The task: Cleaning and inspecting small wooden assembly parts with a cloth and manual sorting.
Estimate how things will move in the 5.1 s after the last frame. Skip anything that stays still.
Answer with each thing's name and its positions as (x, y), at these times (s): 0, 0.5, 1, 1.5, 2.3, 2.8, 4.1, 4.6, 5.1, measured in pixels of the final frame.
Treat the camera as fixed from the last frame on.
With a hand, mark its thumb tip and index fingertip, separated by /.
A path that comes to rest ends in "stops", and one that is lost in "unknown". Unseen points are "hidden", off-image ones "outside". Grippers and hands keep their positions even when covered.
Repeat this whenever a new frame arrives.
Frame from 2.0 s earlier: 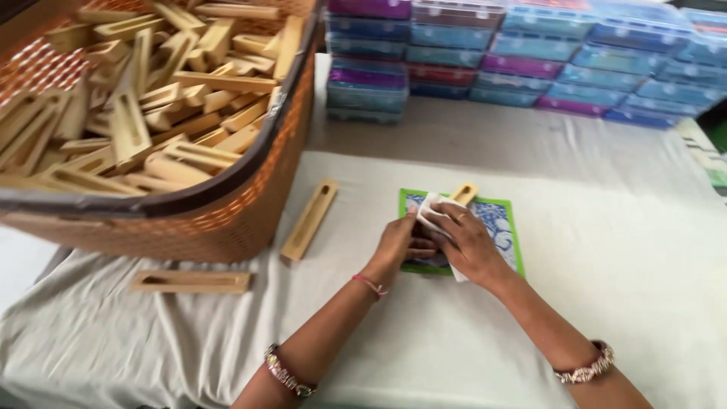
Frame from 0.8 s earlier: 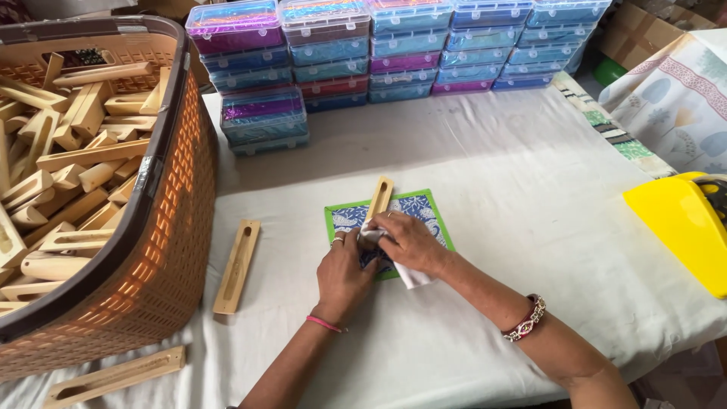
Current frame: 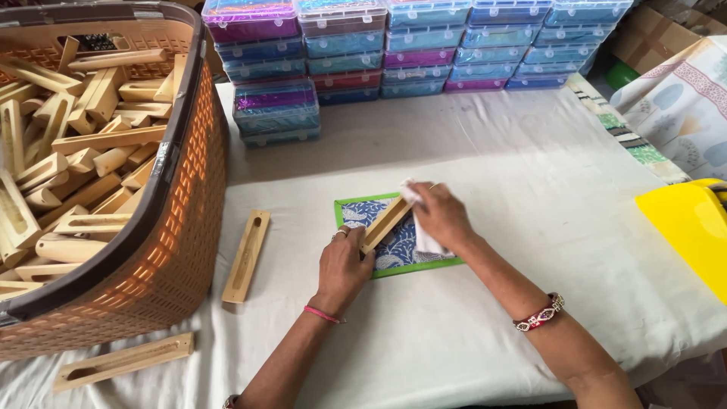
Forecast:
white wiping cloth: (421, 223) (395, 198) (383, 223) (401, 229) (404, 239) (389, 243) (391, 249) (361, 222) (411, 231)
slotted wooden piece: (386, 223) (378, 225) (372, 224) (378, 218) (374, 220) (365, 227) (372, 236) (384, 228) (384, 228)
left hand: (371, 252)/(362, 229) (353, 224)/(366, 240) (358, 232)/(359, 228) (371, 235)/(364, 213) (375, 232)/(365, 202) (376, 240)/(373, 213) (386, 247)/(377, 225) (381, 249)/(373, 236) (377, 237)/(369, 229)
right hand: (417, 202)/(412, 183) (397, 225)/(388, 203) (380, 231)/(369, 209) (398, 212)/(387, 194) (396, 218)/(387, 199) (394, 232)/(385, 216) (395, 239)/(385, 232) (371, 243)/(355, 221) (404, 206)/(401, 195)

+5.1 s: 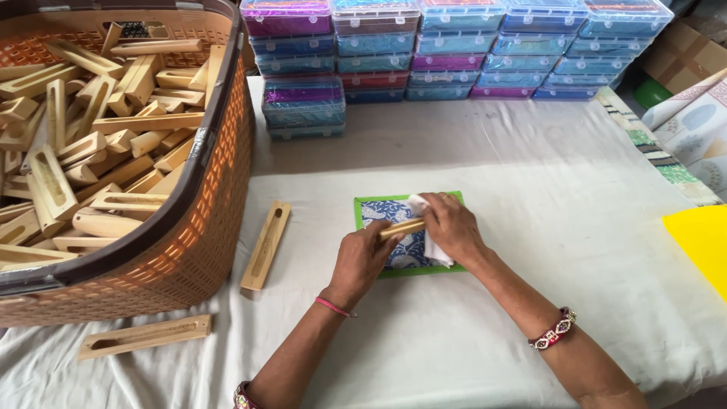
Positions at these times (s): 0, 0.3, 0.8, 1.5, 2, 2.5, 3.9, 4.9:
white wiping cloth: (429, 233) (418, 236) (417, 229) (449, 198) (387, 215) (447, 216) (400, 237) (561, 226)
slotted wooden piece: (403, 228) (396, 231) (398, 232) (423, 228) (393, 194) (422, 232) (394, 222) (541, 211)
left hand: (397, 237)/(389, 228) (368, 211)/(386, 242) (368, 219)/(385, 240) (401, 245)/(409, 226) (377, 230)/(385, 208) (408, 248)/(409, 226) (366, 215)/(394, 236) (381, 224)/(392, 234)
right hand: (424, 208)/(422, 197) (410, 223)/(408, 207) (408, 218)/(403, 206) (466, 179)/(455, 171) (391, 244)/(380, 223) (444, 187)/(440, 185) (402, 250)/(396, 241) (539, 196)/(549, 185)

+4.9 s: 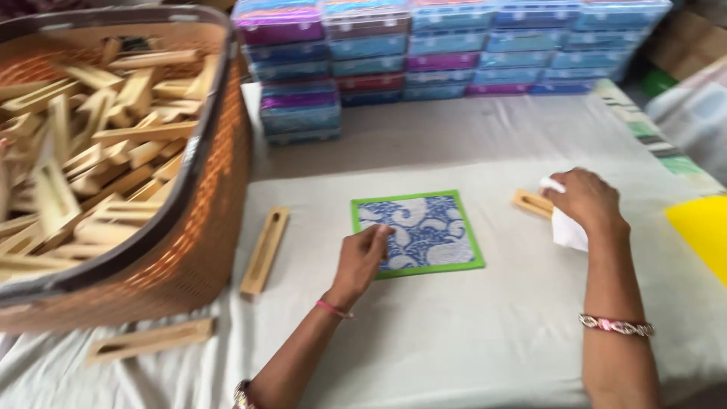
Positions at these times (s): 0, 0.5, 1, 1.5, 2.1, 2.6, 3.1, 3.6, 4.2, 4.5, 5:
white wiping cloth: (565, 222) (457, 214) (455, 204) (468, 205) (430, 227) (399, 248) (406, 243) (413, 235) (450, 228) (423, 201) (426, 236)
slotted wooden piece: (265, 251) (264, 244) (426, 217) (411, 227) (414, 234) (423, 231) (423, 229) (421, 231) (409, 219) stops
left hand: (381, 225)/(392, 234) (275, 239)/(261, 230) (409, 226)/(418, 201) (375, 252)/(364, 224) (392, 261)/(380, 240) (396, 264)/(382, 246) (397, 262)/(383, 244) (396, 261)/(380, 244) (394, 237)/(385, 232) (395, 245)/(384, 226) (391, 248)/(384, 217)
right hand: (541, 192)/(551, 181) (438, 219)/(442, 188) (444, 209)/(445, 185) (462, 209)/(456, 185) (432, 229)/(428, 222) (406, 246)/(400, 238) (414, 246)/(410, 235) (414, 241)/(404, 221) (444, 207)/(445, 191) (422, 223)/(421, 203) (416, 223)/(411, 201)

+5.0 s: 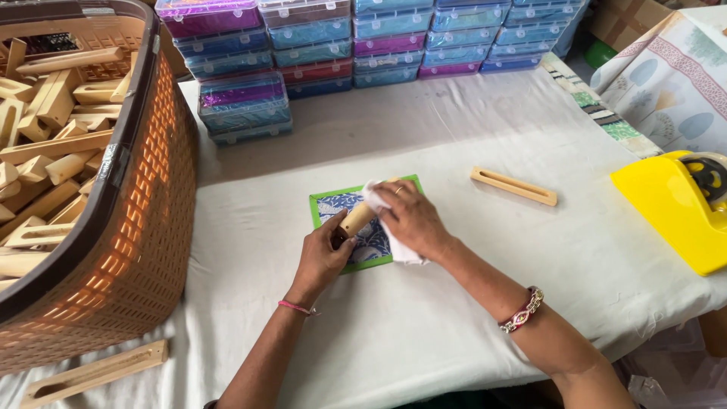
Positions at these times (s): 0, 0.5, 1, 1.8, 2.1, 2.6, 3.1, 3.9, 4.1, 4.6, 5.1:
white wiping cloth: (389, 225) (361, 221) (397, 225) (380, 206) (381, 206) (379, 250) (381, 220) (353, 237) (376, 224) (401, 230) (330, 237)
slotted wooden piece: (366, 211) (369, 205) (361, 208) (359, 218) (361, 216) (361, 215) (358, 222) (365, 213) (347, 224) (356, 215) (360, 219)
left hand: (354, 241)/(345, 211) (351, 238)/(348, 224) (348, 224)/(341, 209) (359, 240)/(351, 210) (363, 242)/(352, 210) (361, 243)/(351, 211) (363, 241)/(351, 216) (364, 248)/(349, 207) (354, 225)/(353, 224) (314, 207)/(347, 227) (310, 211)/(345, 216)
right hand: (377, 214)/(370, 191) (361, 234)/(353, 211) (388, 202)/(382, 181) (383, 212)/(374, 206) (384, 214)/(376, 203) (374, 235)/(358, 227) (377, 216)/(365, 200) (367, 244)/(352, 234) (377, 223)/(362, 211) (393, 207)/(382, 189) (352, 258)/(327, 240)

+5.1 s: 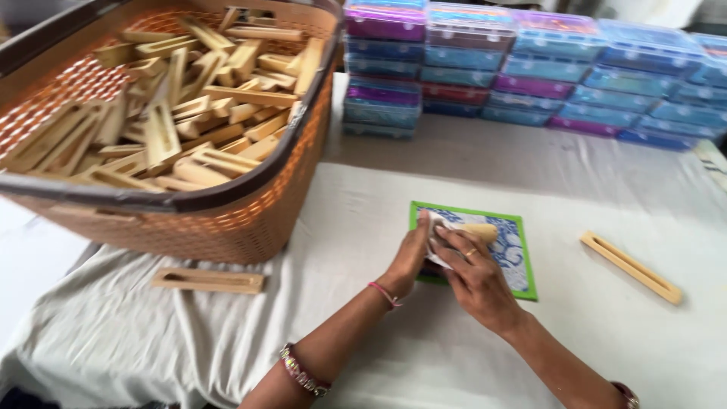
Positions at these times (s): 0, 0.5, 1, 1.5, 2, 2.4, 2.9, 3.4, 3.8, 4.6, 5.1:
white wiping cloth: (437, 241) (489, 271) (504, 267) (496, 277) (493, 267) (512, 268) (511, 268) (459, 251) (510, 276) (473, 272) (519, 287)
slotted wooden piece: (466, 235) (469, 226) (474, 237) (470, 241) (471, 244) (477, 244) (472, 240) (477, 244) stops
left hand: (423, 211)/(448, 227) (442, 226)/(450, 233) (457, 257)/(459, 214) (452, 259)/(457, 216) (450, 260)/(461, 220) (453, 259)/(457, 222) (460, 248)/(453, 236) (451, 263)/(447, 215) (449, 259)/(457, 217) stops
right hand: (450, 268)/(435, 243) (481, 255)/(469, 243) (498, 242)/(490, 231) (490, 250)/(481, 238) (489, 247)/(478, 225) (508, 244)/(501, 226) (509, 239)/(501, 218) (471, 264)/(452, 240) (505, 250)/(498, 227) (467, 267)/(460, 247) (504, 257)/(497, 244)

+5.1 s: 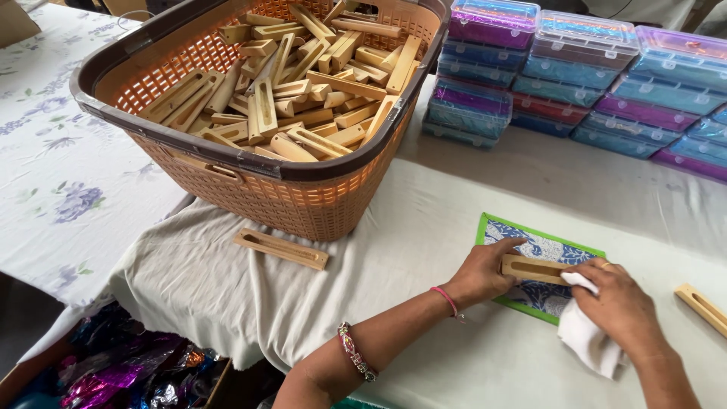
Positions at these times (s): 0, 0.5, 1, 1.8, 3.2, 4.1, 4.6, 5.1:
white wiping cloth: (585, 324) (538, 262) (597, 314) (535, 257) (563, 291) (538, 265) (590, 305) (694, 372)
slotted wooden piece: (543, 270) (553, 271) (544, 273) (544, 266) (538, 263) (523, 266) (537, 263) (543, 263)
left hand: (517, 280)/(525, 238) (513, 283)/(524, 235) (517, 284)/(523, 239) (503, 268)/(526, 219) (515, 274)/(522, 228) (505, 278)/(513, 234) (507, 270)/(514, 231) (508, 263)/(516, 234)
right hand: (574, 288)/(567, 273) (537, 284)/(540, 251) (590, 282)/(587, 263) (550, 279)/(539, 257) (551, 285)/(564, 257) (542, 291)/(539, 254) (585, 288)/(588, 259) (719, 321)/(715, 303)

